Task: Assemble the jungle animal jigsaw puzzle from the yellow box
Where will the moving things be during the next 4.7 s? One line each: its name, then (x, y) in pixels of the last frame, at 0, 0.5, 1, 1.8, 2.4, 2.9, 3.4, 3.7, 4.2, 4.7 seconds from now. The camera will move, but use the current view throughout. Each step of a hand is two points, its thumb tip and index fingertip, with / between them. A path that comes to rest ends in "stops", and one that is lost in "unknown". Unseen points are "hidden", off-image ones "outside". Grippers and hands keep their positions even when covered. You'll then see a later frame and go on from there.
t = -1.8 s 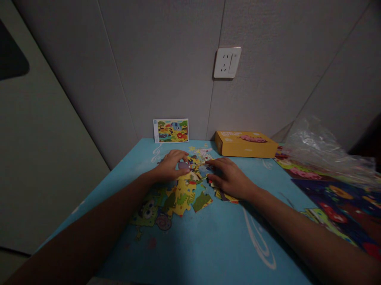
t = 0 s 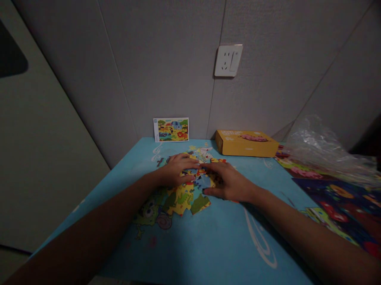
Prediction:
pile of colorful jigsaw pieces: (193, 182) (192, 181) (192, 181) (196, 182) (193, 179) (197, 174) (195, 174) (198, 172) (196, 173) (197, 169)
left hand: (193, 177)/(200, 169) (190, 165)/(197, 161) (182, 156)/(191, 153) (194, 175)/(199, 167) (201, 207)/(203, 167) (197, 174)/(203, 165) (187, 159)/(191, 154) (194, 172)/(189, 158) (195, 170)/(188, 157) (207, 199)/(217, 192)
right hand: (205, 192)/(201, 165) (212, 176)/(206, 160) (210, 178)/(210, 168) (218, 161)/(215, 156) (205, 183)/(202, 160) (193, 222)/(179, 199) (199, 197)/(190, 179) (200, 186)/(215, 163) (194, 194)/(203, 160) (228, 166)/(217, 157)

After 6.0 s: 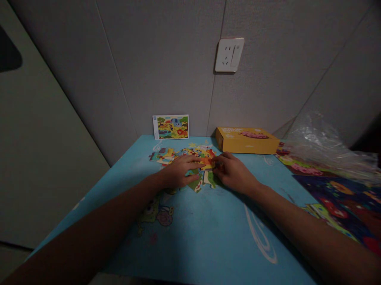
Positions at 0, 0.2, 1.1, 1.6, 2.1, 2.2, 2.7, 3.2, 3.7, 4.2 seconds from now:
blue and yellow elephant body jigsaw piece: hidden hidden (182, 159) (175, 148) (198, 179) (199, 184) (208, 186) (211, 164) hidden hidden
left hand: (198, 178)/(206, 167) (197, 177)/(204, 162) (186, 162)/(186, 156) (177, 153)/(179, 145) (200, 167)/(202, 149) (202, 173)/(207, 153) (192, 174)/(201, 159) (190, 162)/(191, 155) (190, 163)/(189, 158) (195, 169)/(192, 169)
right hand: (214, 170)/(211, 161) (207, 174)/(206, 160) (214, 170)/(209, 165) (213, 171)/(208, 166) (207, 169)/(205, 155) (205, 173)/(201, 155) (217, 180)/(205, 171) (221, 164)/(218, 160) (207, 176)/(204, 166) (202, 185)/(202, 166)

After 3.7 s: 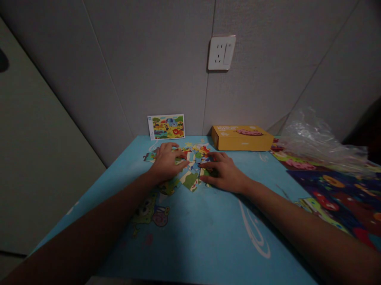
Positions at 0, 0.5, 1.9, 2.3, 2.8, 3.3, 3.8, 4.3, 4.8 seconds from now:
cream and blue elephant head jigsaw piece: (192, 157) (192, 157) (189, 157) (191, 154) (188, 151) (212, 192) (205, 210) stops
left hand: (186, 163)/(185, 158) (191, 168)/(188, 168) (186, 165)/(183, 157) (181, 157)/(180, 156) (182, 149)/(176, 149) (191, 193)/(199, 170) (193, 175)/(198, 165) (195, 166)/(196, 165) (195, 165)/(199, 154)
right hand: (203, 175)/(200, 165) (198, 185)/(198, 165) (201, 184)/(198, 165) (200, 184)/(199, 166) (201, 177)/(197, 154) (206, 186)/(214, 191) (198, 185)/(197, 184) (204, 175)/(201, 173) (205, 176)/(201, 172)

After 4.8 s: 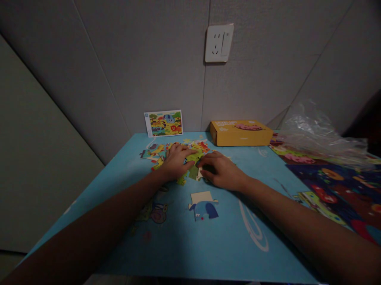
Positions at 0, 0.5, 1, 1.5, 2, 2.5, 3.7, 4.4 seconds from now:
left hand: (193, 161)/(197, 150) (191, 161)/(190, 141) (183, 157)/(189, 152) (194, 185)/(198, 159) (171, 147)/(158, 144) (185, 164)/(180, 142) (193, 203)/(198, 195) (195, 196)/(194, 194)
right hand: (203, 172)/(199, 169) (203, 172)/(198, 169) (202, 173)/(197, 169) (209, 181)/(206, 164) (209, 164)/(218, 158) (201, 174)/(206, 165) (215, 196)/(212, 194) (213, 196)/(212, 195)

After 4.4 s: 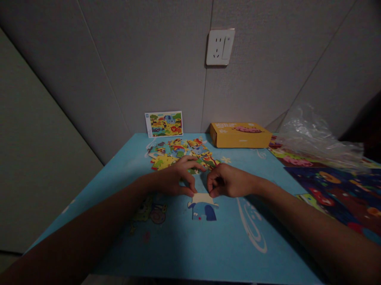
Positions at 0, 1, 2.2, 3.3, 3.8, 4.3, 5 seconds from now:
left hand: (194, 197)/(193, 195) (189, 170)/(186, 154) (190, 178)/(191, 165) (192, 178)/(194, 169) (191, 176)/(198, 149) (191, 171)/(189, 152) (192, 171)/(197, 170)
right hand: (213, 197)/(211, 196) (213, 177)/(213, 180) (208, 167)/(214, 162) (206, 160)/(208, 151) (205, 156)/(208, 149) (213, 158)/(216, 158) (203, 162)/(200, 154)

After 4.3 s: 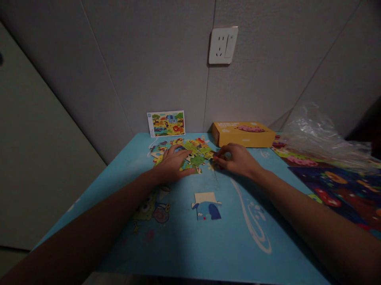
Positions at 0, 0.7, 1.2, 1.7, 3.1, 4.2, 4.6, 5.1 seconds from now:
blue and yellow elephant body jigsaw piece: hidden (205, 158) (201, 154) (200, 157) (196, 151) (200, 160) (201, 160) (209, 162)
left hand: (193, 171)/(191, 152) (195, 170)/(200, 170) (192, 159)/(195, 146) (191, 161)/(194, 153) (187, 156)/(189, 148) (190, 158)/(194, 155) (190, 159)/(193, 155) (163, 144)/(170, 138)
right hand: (215, 158)/(219, 157) (206, 162)/(202, 153) (207, 161)/(203, 148) (209, 159)/(203, 149) (216, 155)/(214, 156) (210, 157)/(207, 146) (211, 155)/(208, 147) (216, 157)/(214, 148)

